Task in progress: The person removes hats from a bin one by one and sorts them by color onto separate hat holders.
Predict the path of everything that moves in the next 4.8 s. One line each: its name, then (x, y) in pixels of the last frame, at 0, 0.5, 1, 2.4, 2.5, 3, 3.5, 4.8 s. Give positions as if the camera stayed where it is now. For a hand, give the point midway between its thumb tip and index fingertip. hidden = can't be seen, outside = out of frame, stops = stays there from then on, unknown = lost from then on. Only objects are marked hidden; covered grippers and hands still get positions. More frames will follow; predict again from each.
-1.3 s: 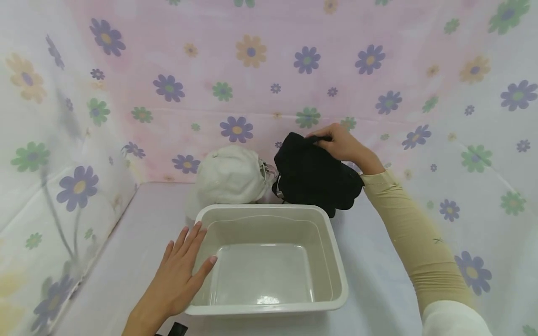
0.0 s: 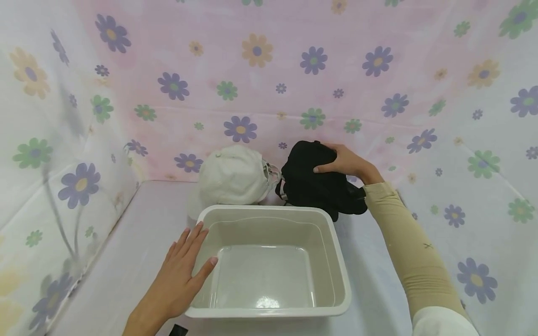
right hand: (311, 156) (310, 162) (312, 168) (355, 199) (354, 199) (354, 200) (353, 196) (352, 188)

